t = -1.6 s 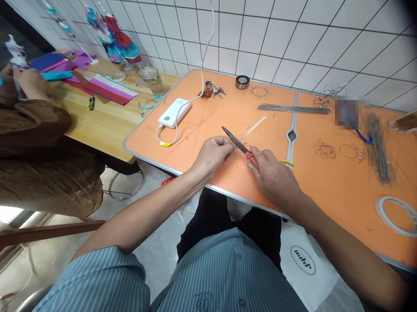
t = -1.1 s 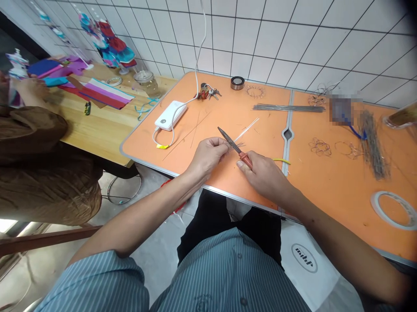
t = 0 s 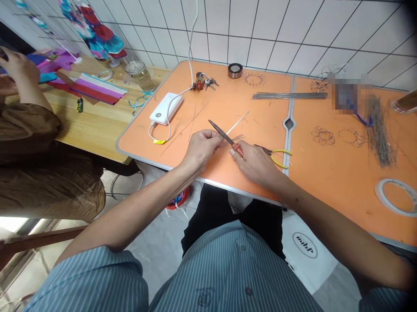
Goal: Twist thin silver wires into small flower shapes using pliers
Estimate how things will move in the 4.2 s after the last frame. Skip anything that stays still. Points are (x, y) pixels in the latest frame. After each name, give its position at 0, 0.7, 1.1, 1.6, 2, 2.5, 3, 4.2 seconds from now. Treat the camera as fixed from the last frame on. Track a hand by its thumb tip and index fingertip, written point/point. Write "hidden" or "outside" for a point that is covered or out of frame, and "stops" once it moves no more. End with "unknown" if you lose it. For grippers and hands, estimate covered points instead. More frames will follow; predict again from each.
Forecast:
red-handled long-nose pliers: (235, 146) (234, 144) (236, 142) (237, 148) (237, 152) (238, 150) (238, 152) (244, 143)
left hand: (223, 140)/(220, 144) (222, 138)/(219, 143) (223, 134)/(218, 141) (229, 137)/(223, 146) (229, 143)/(219, 152) (234, 139)/(222, 151) (233, 146)/(222, 159) (236, 137)/(220, 154)
right hand: (234, 150)/(234, 154) (226, 147)/(234, 154) (227, 144)/(240, 156) (228, 149)/(234, 154) (226, 153)/(235, 157) (228, 152)/(233, 155) (226, 154)/(232, 156) (225, 146)/(234, 155)

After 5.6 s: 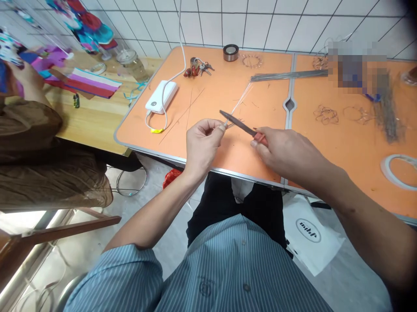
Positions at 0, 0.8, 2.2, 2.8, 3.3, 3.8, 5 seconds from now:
red-handled long-nose pliers: (259, 137) (263, 144) (250, 131) (247, 134) (248, 138) (252, 133) (256, 142)
small bunch of thin silver wires: (237, 106) (240, 106) (215, 100) (219, 100) (222, 109) (222, 106) (211, 120)
left hand: (228, 124)/(223, 132) (226, 126)/(224, 131) (216, 120)/(212, 124) (213, 121)/(208, 125) (216, 120)/(212, 124) (218, 126)/(214, 128) (210, 120)/(206, 121)
right hand: (253, 141)/(257, 145) (260, 147)/(261, 151) (252, 130)/(257, 135) (246, 133)/(252, 140) (240, 142)/(249, 151) (252, 130)/(257, 137) (249, 153)/(263, 154)

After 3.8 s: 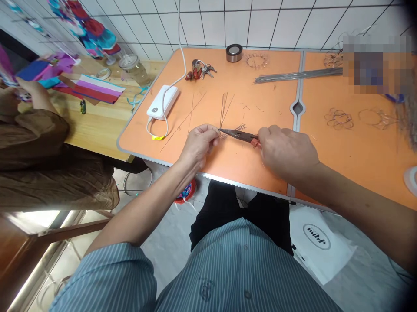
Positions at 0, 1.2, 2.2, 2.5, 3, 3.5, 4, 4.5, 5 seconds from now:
red-handled long-nose pliers: (255, 141) (260, 152) (252, 157) (247, 161) (249, 161) (257, 165) (268, 170) (272, 175) (275, 178)
small bunch of thin silver wires: (223, 114) (212, 129) hidden hidden (224, 137) (229, 137) (230, 138) (232, 137) (233, 149)
left hand: (220, 135)/(215, 137) (211, 130)/(207, 130) (207, 131)/(203, 132) (212, 134)/(208, 136) (225, 135)/(222, 138) (227, 134)/(223, 136) (227, 137)/(224, 139) (232, 139)/(228, 141) (240, 146)/(235, 146)
right hand: (256, 139)/(261, 145) (253, 163)/(268, 165) (241, 167)/(251, 174) (240, 166)/(243, 175) (239, 170)/(241, 176) (245, 176)/(249, 181) (254, 183)/(263, 189) (261, 191)/(277, 198) (273, 199)/(279, 200)

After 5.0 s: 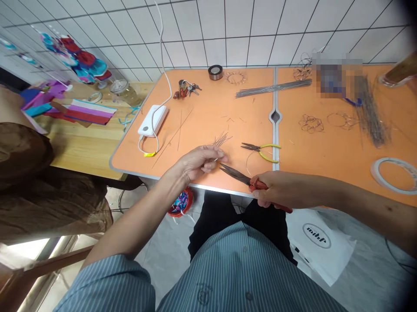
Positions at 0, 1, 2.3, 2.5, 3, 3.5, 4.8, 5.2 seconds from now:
red-handled long-nose pliers: (255, 183) (313, 153) stops
small bunch of thin silver wires: (218, 159) (223, 143) (211, 142) (212, 143) (213, 143) (214, 144) (219, 137) (218, 138)
left hand: (224, 156)/(220, 156) (222, 146)/(217, 147) (214, 130)/(209, 132) (214, 130)/(210, 133) (217, 130)/(213, 134) (219, 130)/(214, 134) (220, 154)/(216, 152) (216, 151)/(215, 152)
right hand: (257, 202)/(263, 203) (236, 140)/(241, 146) (212, 142)/(215, 148) (212, 142)/(215, 148) (212, 142)/(216, 149) (210, 141)/(217, 147) (221, 130)/(226, 136) (221, 131)/(227, 136)

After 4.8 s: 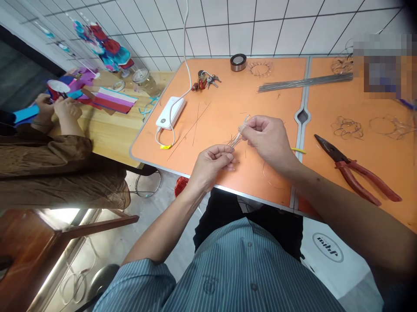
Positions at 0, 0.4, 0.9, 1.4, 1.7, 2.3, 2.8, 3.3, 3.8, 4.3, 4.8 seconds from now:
small bunch of thin silver wires: (238, 137) (237, 139) (237, 139) (237, 139) (237, 139) (238, 140) (236, 139) (230, 139) (223, 153) (226, 152) (241, 141)
left hand: (238, 156)/(233, 152) (233, 152)/(232, 152) (233, 154)/(233, 154) (232, 152)/(233, 154) (234, 154)/(232, 155) (235, 154)/(232, 156) (230, 151)/(227, 154) (222, 153)/(219, 156) (225, 158)/(222, 159) (225, 158)/(224, 160) (235, 136)/(234, 138)
right hand: (241, 130)/(246, 137) (241, 131)/(247, 137) (241, 131)/(247, 137) (241, 131)/(247, 136) (243, 131)/(247, 137) (242, 132)/(247, 138) (240, 131)/(245, 138) (246, 137)/(247, 142) (232, 147)/(229, 154) (235, 150)/(234, 157) (240, 134)/(241, 138)

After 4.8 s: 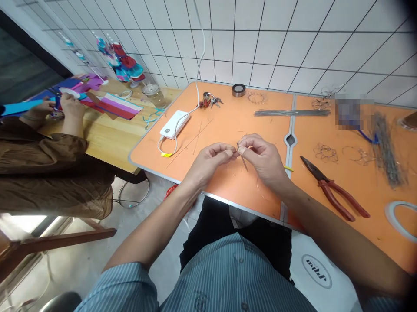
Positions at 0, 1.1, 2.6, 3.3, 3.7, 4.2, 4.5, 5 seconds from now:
red-handled long-nose pliers: (326, 183) (326, 183) (326, 183) (330, 185) (348, 182) (301, 145) (277, 138) (272, 139)
small bunch of thin silver wires: (240, 155) (234, 154) (238, 152) (231, 129) (266, 128) (256, 126) (257, 128) (261, 128)
left hand: (235, 150)/(234, 152) (236, 157)/(232, 160) (239, 154)/(236, 158) (230, 134)/(227, 135) (264, 129)/(263, 132) (258, 128)/(255, 129) (260, 127)/(257, 129) (262, 129)/(259, 132)
right hand: (239, 149)/(240, 153) (237, 152)/(236, 159) (241, 151)/(241, 156) (327, 191)/(335, 190) (346, 190)/(341, 189) (299, 149)/(294, 153) (273, 144)/(270, 147) (270, 146)/(265, 147)

